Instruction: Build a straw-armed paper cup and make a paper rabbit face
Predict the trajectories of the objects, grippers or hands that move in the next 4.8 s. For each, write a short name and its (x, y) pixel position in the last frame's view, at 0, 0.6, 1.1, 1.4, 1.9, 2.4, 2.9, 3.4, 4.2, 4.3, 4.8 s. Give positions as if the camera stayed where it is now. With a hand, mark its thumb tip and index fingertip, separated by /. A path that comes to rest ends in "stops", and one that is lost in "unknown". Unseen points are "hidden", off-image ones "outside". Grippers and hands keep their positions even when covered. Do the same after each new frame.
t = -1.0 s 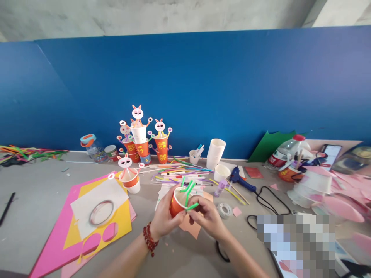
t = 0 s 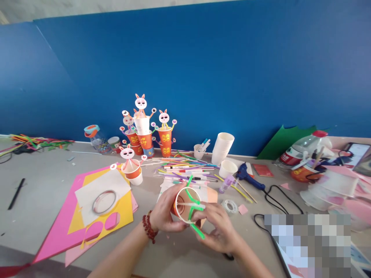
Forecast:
red paper cup with green straw arms: (184, 205) (183, 200) (187, 209) (182, 209) (179, 210) (185, 225) (187, 229) (186, 227) (174, 207) (172, 205) (168, 206)
left hand: (188, 223)/(184, 186) (187, 215)/(179, 180) (178, 197)/(196, 194) (171, 194)/(193, 196) (171, 195)/(184, 196) (181, 205)/(190, 201) (186, 211)/(191, 202) (184, 207)/(190, 200) (169, 194)/(181, 196) (167, 192)/(181, 195) (163, 212)/(175, 190)
right hand: (197, 223)/(194, 224) (201, 221)/(199, 206) (219, 192)/(218, 199) (217, 184)/(217, 199) (199, 188)/(199, 198) (203, 192)/(194, 188) (196, 194)/(202, 202) (201, 189)/(201, 199) (192, 193)/(194, 200) (199, 187)/(198, 198) (167, 228)/(168, 233)

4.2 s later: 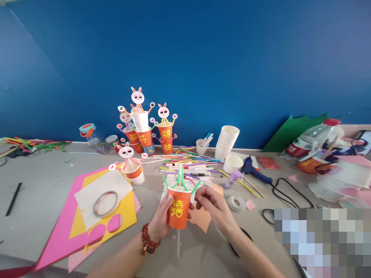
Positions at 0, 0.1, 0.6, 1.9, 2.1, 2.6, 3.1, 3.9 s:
red paper cup with green straw arms: (179, 207) (177, 205) (173, 207) (173, 206) (169, 196) (172, 188) (174, 188) (171, 185)
black-handled scissors: (235, 239) (235, 239) (235, 239) (235, 239) (235, 239) (235, 239) (235, 239) (234, 231)
left hand: (173, 193)/(186, 194) (171, 192)/(186, 194) (169, 215)/(179, 190) (169, 203)/(183, 193) (164, 190)/(178, 189) (170, 180)/(176, 182) (171, 182)/(175, 180) (172, 185)/(171, 171)
right hand: (198, 192)/(200, 199) (205, 186)/(205, 196) (173, 230)/(174, 235) (171, 237)/(174, 234) (180, 217)/(182, 212) (183, 209)/(187, 216) (181, 214)/(185, 222) (240, 237)/(244, 236)

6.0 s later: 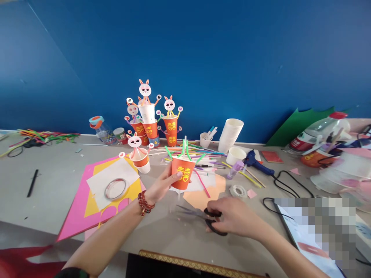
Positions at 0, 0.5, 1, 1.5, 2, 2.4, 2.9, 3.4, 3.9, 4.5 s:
red paper cup with green straw arms: (182, 172) (167, 175) (163, 182) (159, 186) (161, 177) (161, 176) (160, 170) stops
black-handled scissors: (205, 215) (230, 210) (226, 208) (222, 206) (219, 203) (217, 203) (221, 207) (238, 219) stops
white paper sheet with cut edge: (195, 183) (195, 183) (195, 183) (195, 183) (195, 183) (195, 183) (195, 183) (193, 179) (193, 179) (190, 176)
pink bendy straw: (202, 182) (202, 182) (202, 182) (202, 182) (202, 182) (202, 182) (202, 182) (200, 176) (196, 174) (189, 163)
left hand: (181, 173)/(182, 159) (166, 173)/(168, 165) (162, 177)/(165, 172) (156, 181)/(155, 174) (158, 175)/(155, 167) (164, 182)/(155, 166) (165, 181)/(162, 166) (182, 191)/(185, 191) (183, 189)/(185, 189) (183, 188)/(187, 188)
right hand: (212, 222)/(218, 220) (234, 216)/(239, 220) unknown

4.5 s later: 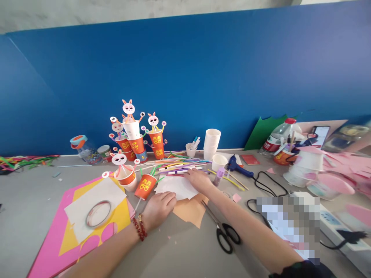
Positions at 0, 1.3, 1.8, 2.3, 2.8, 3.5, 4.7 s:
white paper sheet with cut edge: (177, 188) (185, 204) (183, 206) (182, 205) (181, 199) stops
single white paper cup: (219, 163) (219, 163) (219, 163) (219, 163) (219, 163) hidden (166, 199)
pink bendy straw: (177, 175) (183, 179) stops
left hand: (172, 202)/(176, 201) (180, 235)/(184, 234) (178, 247)/(185, 218) (176, 251)/(181, 216) (167, 240)/(176, 224) (167, 233)/(174, 216) (166, 197)/(162, 179)
right hand: (189, 178)/(186, 177) (229, 224)/(222, 218) (194, 230)/(191, 210) (195, 217)/(198, 199) (224, 182)/(220, 180) unknown

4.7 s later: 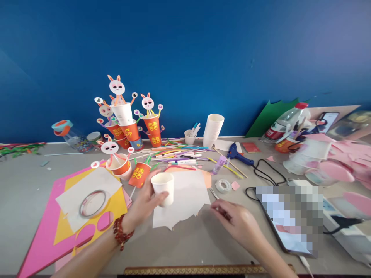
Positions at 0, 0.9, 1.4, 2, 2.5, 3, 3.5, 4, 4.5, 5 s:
single white paper cup: (163, 189) (153, 197) (158, 200) (159, 189) (161, 189) (161, 198) (163, 206) (162, 206) (164, 207) (166, 206)
left hand: (163, 187)/(158, 168) (158, 208)/(155, 187) (160, 211)/(159, 189) (161, 190)/(164, 181) (161, 190)/(163, 181) (163, 205)/(163, 188) (164, 222)/(165, 194) stops
right hand: (213, 209)/(212, 214) (186, 227)/(181, 212) (184, 226)/(178, 212) (149, 277)/(147, 234) outside/(138, 243) (182, 227)/(176, 226) (183, 219)/(177, 216) (181, 212)/(173, 201) (169, 219)/(156, 199) (176, 218)/(164, 189)

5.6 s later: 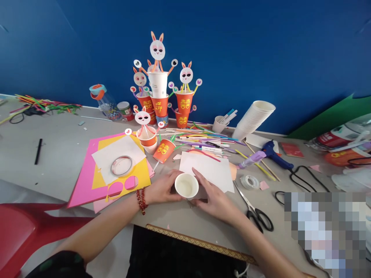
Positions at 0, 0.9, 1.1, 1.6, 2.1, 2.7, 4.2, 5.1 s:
white marker with black cap: hidden (212, 148) (212, 148) (212, 148) (212, 148) (212, 148) (212, 152) (213, 163)
left hand: (185, 199)/(188, 177) (184, 196)/(188, 175) (182, 193)/(188, 176) (181, 195)/(186, 175) (182, 196)/(186, 176) (183, 196)/(188, 177) (183, 197)/(186, 176) (180, 202)/(183, 166)
right hand: (196, 199)/(193, 168) (185, 203)/(185, 173) (183, 202)/(182, 173) (295, 166)/(290, 162) (220, 156)/(216, 152) (213, 145)/(215, 141) (210, 152)/(209, 159) (208, 163)/(210, 170)

